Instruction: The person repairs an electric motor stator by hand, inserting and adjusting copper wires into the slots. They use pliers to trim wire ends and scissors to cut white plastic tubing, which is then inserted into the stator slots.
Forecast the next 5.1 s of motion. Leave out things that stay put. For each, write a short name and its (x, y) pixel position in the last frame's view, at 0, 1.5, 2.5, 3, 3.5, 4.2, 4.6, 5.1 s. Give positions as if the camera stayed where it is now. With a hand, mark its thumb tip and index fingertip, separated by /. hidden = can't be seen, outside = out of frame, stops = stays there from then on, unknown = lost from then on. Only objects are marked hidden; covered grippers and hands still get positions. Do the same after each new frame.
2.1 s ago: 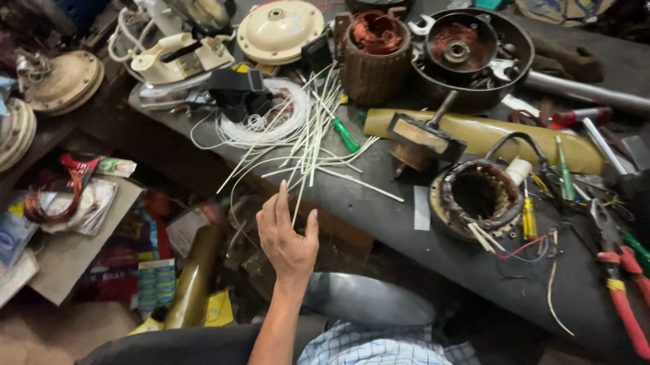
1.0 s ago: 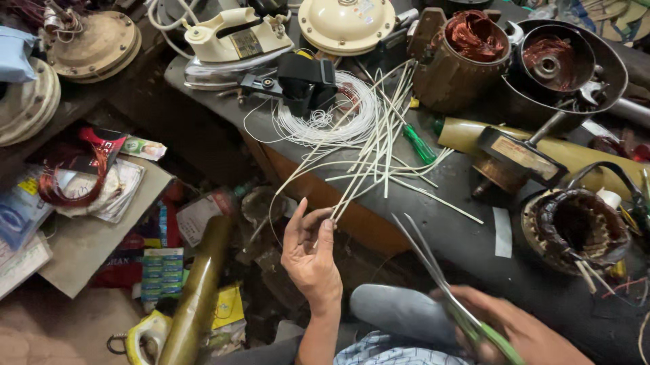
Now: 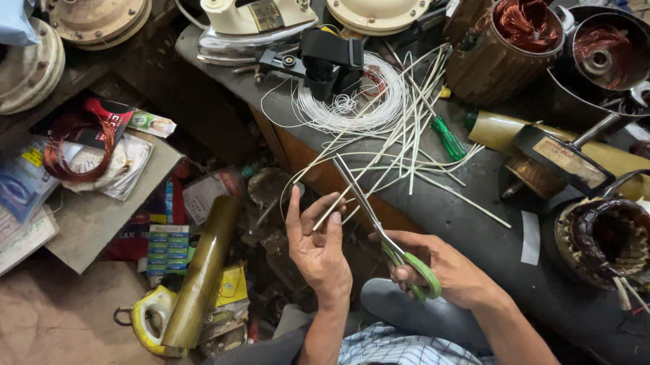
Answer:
green-handled scissors: (388, 240) (390, 251) (376, 250) (372, 251) (373, 248) (402, 184) (493, 172) (493, 172)
long white sleeving tube: (384, 152) (400, 165) (394, 163) (394, 159) (398, 158) (349, 148) stops
short white sleeving piece: hidden hidden hidden (319, 210) (323, 210) (304, 207) (383, 228) (587, 281)
left hand: (337, 214)/(297, 188) (332, 213)/(309, 191) (335, 206)/(314, 186) (334, 207)/(316, 187) (338, 208)/(320, 187) (319, 194)/(298, 174) (374, 187)/(359, 152) (525, 273)/(549, 220)
right hand: (395, 274)/(373, 237) (388, 283)/(376, 245) (372, 285)/(366, 242) (365, 291)/(370, 236) (364, 291)/(371, 238) (400, 225)/(414, 164) (406, 212)/(402, 186) (585, 288)/(582, 275)

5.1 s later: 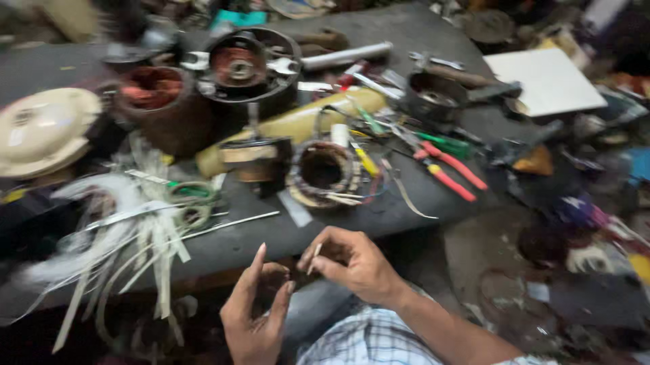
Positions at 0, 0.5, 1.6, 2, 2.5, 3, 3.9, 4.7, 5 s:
short white sleeving piece: (315, 258) (488, 237) (479, 228) (480, 228) (478, 230) (479, 237) (468, 241) (463, 230) (457, 232)
cream stator lead wire: (406, 198) (406, 198) (454, 241) (454, 242) (455, 242) (456, 242) (448, 241) (443, 233) (442, 233)
left hand: (287, 284)/(260, 246) (440, 261)/(448, 228) (448, 250)/(445, 205) (446, 250)/(444, 205) (447, 249)/(444, 205) (447, 248)/(444, 204) (447, 245)/(448, 209) (439, 234)/(435, 203) (446, 243)/(445, 205)
right hand: (316, 263)/(310, 256) (480, 250)/(480, 235) (474, 233)/(492, 215) (474, 233)/(491, 216) (474, 237)/(488, 218) (471, 243)/(484, 227) (459, 244)/(466, 231) (459, 234)/(461, 224) (460, 233)/(461, 227)

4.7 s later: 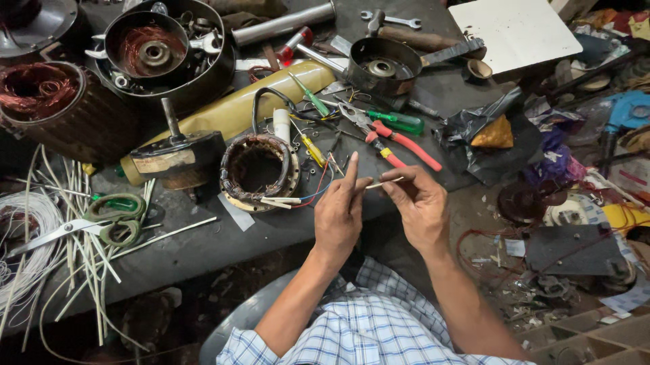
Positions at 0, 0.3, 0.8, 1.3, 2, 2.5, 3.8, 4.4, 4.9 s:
green-handled scissors: (86, 225) (86, 225) (86, 225) (86, 225) (86, 225) (64, 232) (398, 214) (399, 216) (433, 206)
short white sleeving piece: (388, 181) (382, 184) (377, 186) hidden hidden hidden hidden hidden (375, 198)
cream stator lead wire: (366, 188) (364, 188) (371, 189) (375, 184) (389, 204) (391, 206) (378, 192) stops
left hand: (363, 189)/(353, 154) (370, 198)/(362, 157) (371, 196)/(373, 172) (366, 198)/(372, 161) (374, 215)/(377, 187) (382, 227)/(387, 191) (372, 208)/(368, 205) (371, 207)/(370, 206) (372, 204)/(380, 195)
right hand: (384, 186)/(386, 175) (385, 186)/(386, 177) (386, 185)/(382, 176) (392, 177)/(400, 147) (254, 245)/(235, 216) (94, 237)/(69, 223) (398, 255)/(410, 215) (406, 250)/(406, 209) (409, 233)/(425, 190)

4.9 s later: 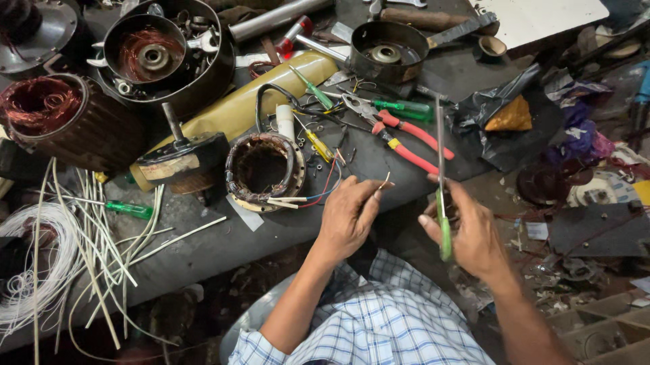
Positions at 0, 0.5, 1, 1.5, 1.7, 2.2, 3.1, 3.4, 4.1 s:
green-handled scissors: (442, 193) (403, 131) (391, 131) stops
short white sleeving piece: (381, 188) (385, 202) (366, 205) hidden hidden hidden hidden hidden hidden
cream stator lead wire: (386, 179) (390, 193) (354, 195) (353, 195) (346, 192) (284, 198) (266, 203) (261, 198) (265, 196)
left hand: (379, 194)/(386, 184) (384, 207)/(385, 196) (366, 209)/(369, 198) (366, 207)/(367, 197) (363, 222)/(352, 199) (273, 201)/(230, 173) (279, 204)/(205, 178) (272, 201)/(198, 180) (262, 204)/(187, 182)
right hand: (417, 221)/(432, 177) (414, 159)/(404, 120) (380, 210)/(376, 192) (380, 210)/(370, 193) (370, 206)/(362, 192) (298, 200)/(285, 191) (269, 202)/(260, 188) (265, 199)/(256, 186) (262, 193)/(266, 189)

